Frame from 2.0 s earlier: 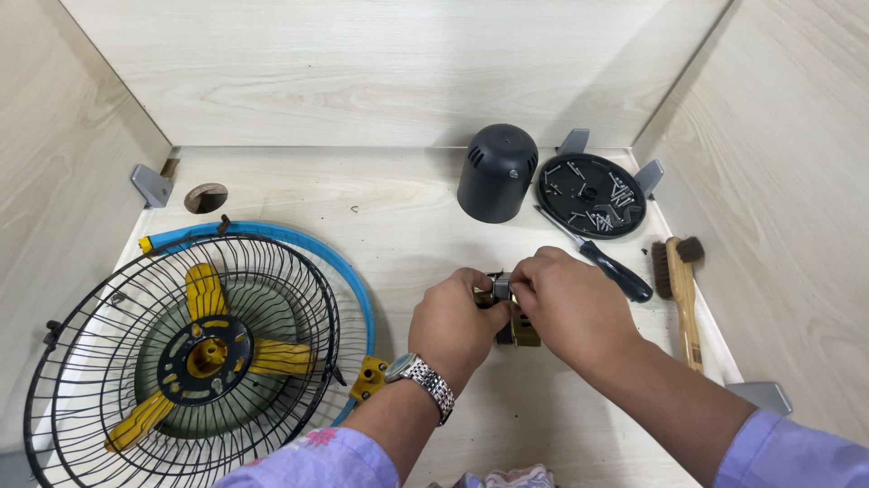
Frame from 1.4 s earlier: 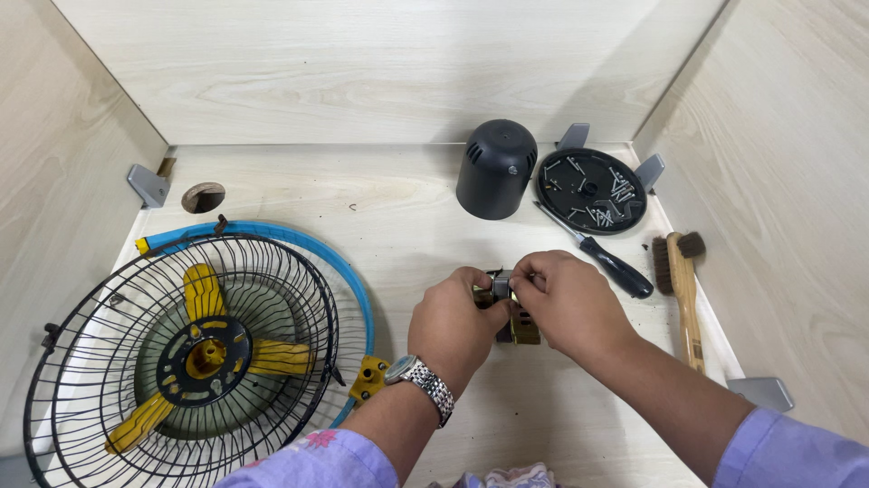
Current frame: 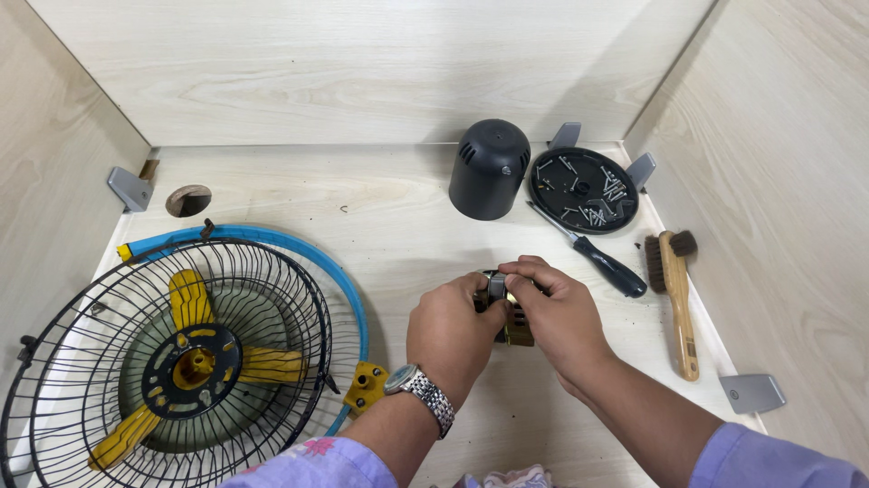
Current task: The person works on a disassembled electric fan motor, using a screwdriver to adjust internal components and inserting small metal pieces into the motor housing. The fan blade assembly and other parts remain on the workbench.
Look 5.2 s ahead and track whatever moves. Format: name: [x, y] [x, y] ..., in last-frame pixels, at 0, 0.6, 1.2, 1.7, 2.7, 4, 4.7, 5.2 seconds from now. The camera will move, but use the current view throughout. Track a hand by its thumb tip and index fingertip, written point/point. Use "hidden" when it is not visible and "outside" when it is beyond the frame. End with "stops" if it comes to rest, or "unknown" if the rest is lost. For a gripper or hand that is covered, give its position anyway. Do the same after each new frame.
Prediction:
left hand: [504, 305]/[492, 296] [504, 310]/[489, 300] [508, 307]/[488, 295] [508, 310]/[492, 297] [511, 284]/[482, 300] [501, 301]/[478, 295] stops
right hand: [511, 281]/[497, 276] [513, 281]/[498, 276] [512, 282]/[497, 276] [511, 283]/[495, 277] [510, 278]/[494, 260] [510, 286]/[513, 288] stops

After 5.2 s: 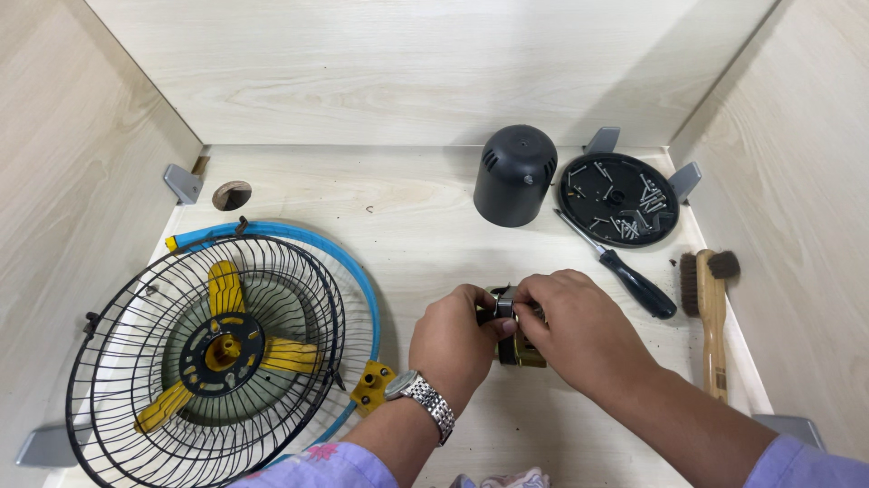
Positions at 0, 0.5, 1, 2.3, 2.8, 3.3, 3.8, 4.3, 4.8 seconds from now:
left hand: [512, 323]/[489, 310] [515, 322]/[491, 309] [514, 318]/[506, 309] stops
right hand: [521, 314]/[523, 307] [522, 309]/[521, 299] [525, 307]/[530, 301] [524, 294]/[530, 297] [523, 291]/[530, 295] [524, 302]/[528, 300] [525, 306]/[533, 308] [526, 303]/[535, 301] [521, 299]/[527, 301]

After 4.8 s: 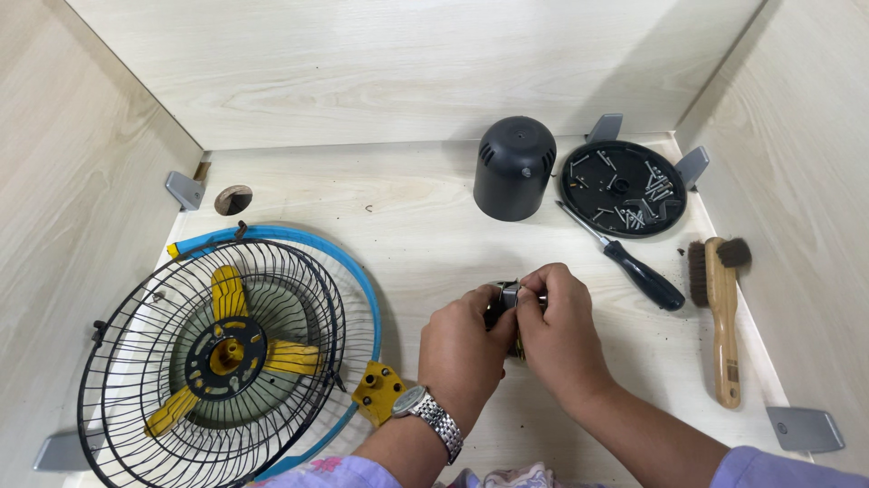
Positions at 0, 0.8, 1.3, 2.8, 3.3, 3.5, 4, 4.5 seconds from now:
left hand: [517, 309]/[504, 296] [517, 312]/[495, 307] stops

